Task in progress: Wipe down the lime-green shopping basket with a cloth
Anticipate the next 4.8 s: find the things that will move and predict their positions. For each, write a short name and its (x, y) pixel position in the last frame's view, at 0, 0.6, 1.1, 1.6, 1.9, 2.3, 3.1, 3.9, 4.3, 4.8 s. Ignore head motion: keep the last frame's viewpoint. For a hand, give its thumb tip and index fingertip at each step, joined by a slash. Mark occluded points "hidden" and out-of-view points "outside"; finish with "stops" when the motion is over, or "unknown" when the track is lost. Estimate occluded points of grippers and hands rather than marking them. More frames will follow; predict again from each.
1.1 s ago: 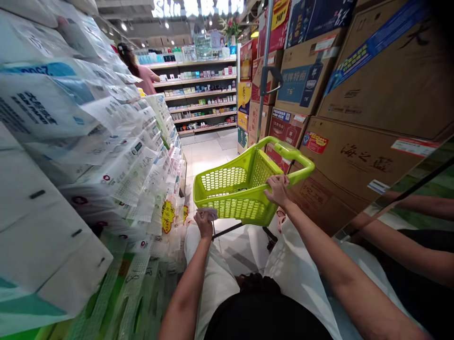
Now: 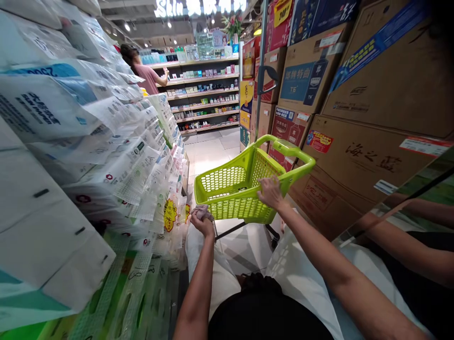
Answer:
small grey-purple cloth: (202, 213) (203, 215) (219, 221) (220, 218) (222, 221) (219, 213) (223, 207) (215, 205) (207, 196) (207, 208)
left hand: (205, 219)/(200, 213) (203, 220)/(199, 214) (219, 222)/(214, 217) (218, 217)/(214, 215) (221, 219)/(216, 217) (219, 215)/(213, 207) (220, 218)/(226, 203) (214, 214)/(221, 202) (205, 203)/(211, 194) (208, 208)/(202, 201)
right hand: (259, 190)/(256, 184) (243, 192)/(242, 189) (243, 191)/(241, 189) (245, 189)/(242, 189) (247, 188)/(245, 190) (250, 188)/(248, 192) (252, 198)/(246, 198) (249, 206)/(244, 203) stops

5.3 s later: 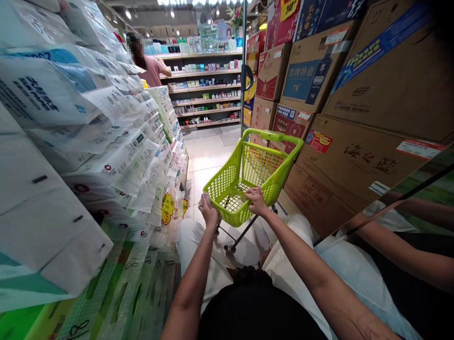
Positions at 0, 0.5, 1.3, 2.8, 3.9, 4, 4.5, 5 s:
small grey-purple cloth: (206, 201) (209, 203) (212, 205) (221, 208) (226, 210) (228, 212) (223, 209) (217, 207)
left hand: (211, 206)/(204, 196) (214, 210)/(212, 200) (213, 208)/(213, 199) (223, 217)/(223, 214) (229, 214)/(228, 209) (229, 216)/(228, 211) (224, 212)/(222, 208) (220, 212)/(216, 206)
right hand: (250, 205)/(245, 203) (251, 206)/(246, 203) (249, 206)/(244, 202) (253, 204)/(250, 208) (244, 209)/(245, 215) (242, 209)/(244, 216) (250, 210)/(253, 217) (254, 208)/(257, 216)

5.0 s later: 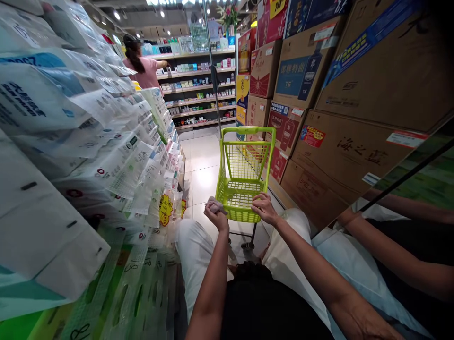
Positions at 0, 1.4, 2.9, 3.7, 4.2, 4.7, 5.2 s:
lime-green wheeled shopping basket: (244, 178) (242, 176) (232, 178) stops
small grey-purple cloth: (215, 206) (230, 205) (219, 186) (209, 179) (195, 174) (187, 180) (199, 183)
left hand: (218, 211)/(214, 206) (233, 206)/(233, 205) (223, 185)/(223, 184) (212, 179)/(212, 176) (201, 176)/(199, 171) (193, 180)/(191, 175) (205, 186)/(205, 181)
right hand: (252, 205)/(255, 213) (249, 210)/(251, 215) (261, 202)/(265, 210) (268, 200)/(273, 205) stops

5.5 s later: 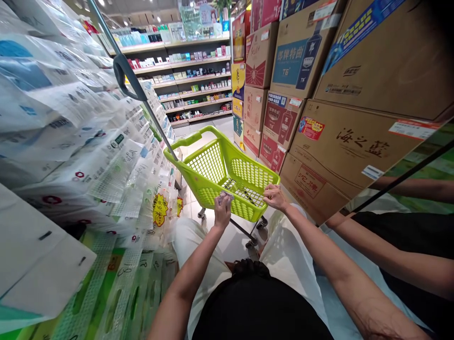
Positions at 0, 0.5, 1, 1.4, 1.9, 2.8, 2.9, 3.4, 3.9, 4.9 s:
small grey-purple cloth: (224, 198) (238, 206) (243, 209) (247, 221) (250, 220) (237, 208) (237, 212) (233, 209) (224, 198) (215, 187)
left hand: (226, 198)/(227, 195) (243, 209)/(245, 205) (247, 213)/(248, 207) (252, 223)/(256, 220) (252, 221)/(256, 218) (238, 209)/(239, 210) (237, 209)/(237, 210) (229, 204)/(226, 202) (220, 195)/(218, 193) (212, 186)/(209, 184)
right hand: (264, 197)/(271, 201) (264, 197)/(271, 201) (263, 197)/(269, 202) (262, 198)/(268, 203) (262, 198)/(268, 203) (264, 199)/(271, 203) (264, 199)/(269, 204) (250, 203)/(249, 204) (250, 204)/(250, 206) (242, 197)/(245, 196)

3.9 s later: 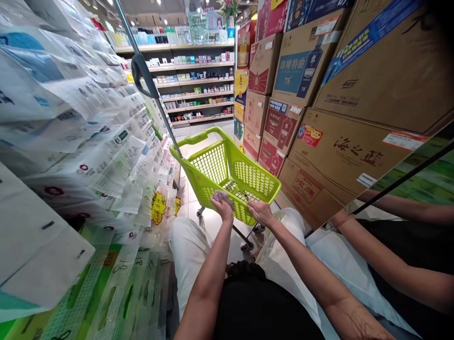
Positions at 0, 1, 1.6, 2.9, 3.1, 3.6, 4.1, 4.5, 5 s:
small grey-purple cloth: (223, 198) (215, 187) (210, 193) (196, 201) (184, 185) (177, 172) (189, 172) (201, 178) (220, 187)
left hand: (220, 196)/(218, 194) (211, 186)/(209, 184) (209, 190)/(206, 188) (188, 194)/(188, 192) (184, 185)/(183, 184) (174, 173)/(170, 173) (192, 175)/(190, 173) (204, 178)/(205, 175) (220, 191)/(219, 187)
right hand: (249, 205)/(249, 207) (241, 198)/(244, 198) (247, 197)/(248, 195) (251, 198)/(251, 195) (252, 198)/(252, 194) (254, 197)/(253, 195) (255, 198)/(254, 195) stops

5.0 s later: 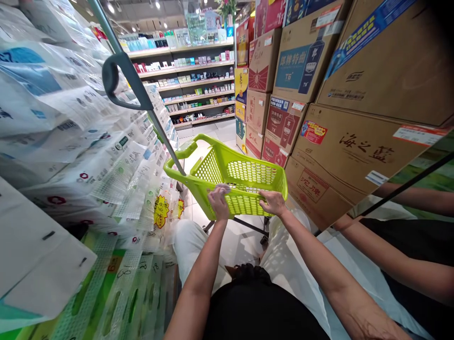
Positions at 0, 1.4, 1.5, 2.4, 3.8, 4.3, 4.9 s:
small grey-purple cloth: (221, 190) (238, 198) (235, 199) (220, 197) (233, 198) (215, 186) (199, 186)
left hand: (221, 194)/(220, 190) (238, 200)/(242, 195) (238, 201)/(241, 195) (223, 198)/(220, 194) (236, 203)/(239, 203) (217, 193)/(220, 194) (201, 192)/(204, 189)

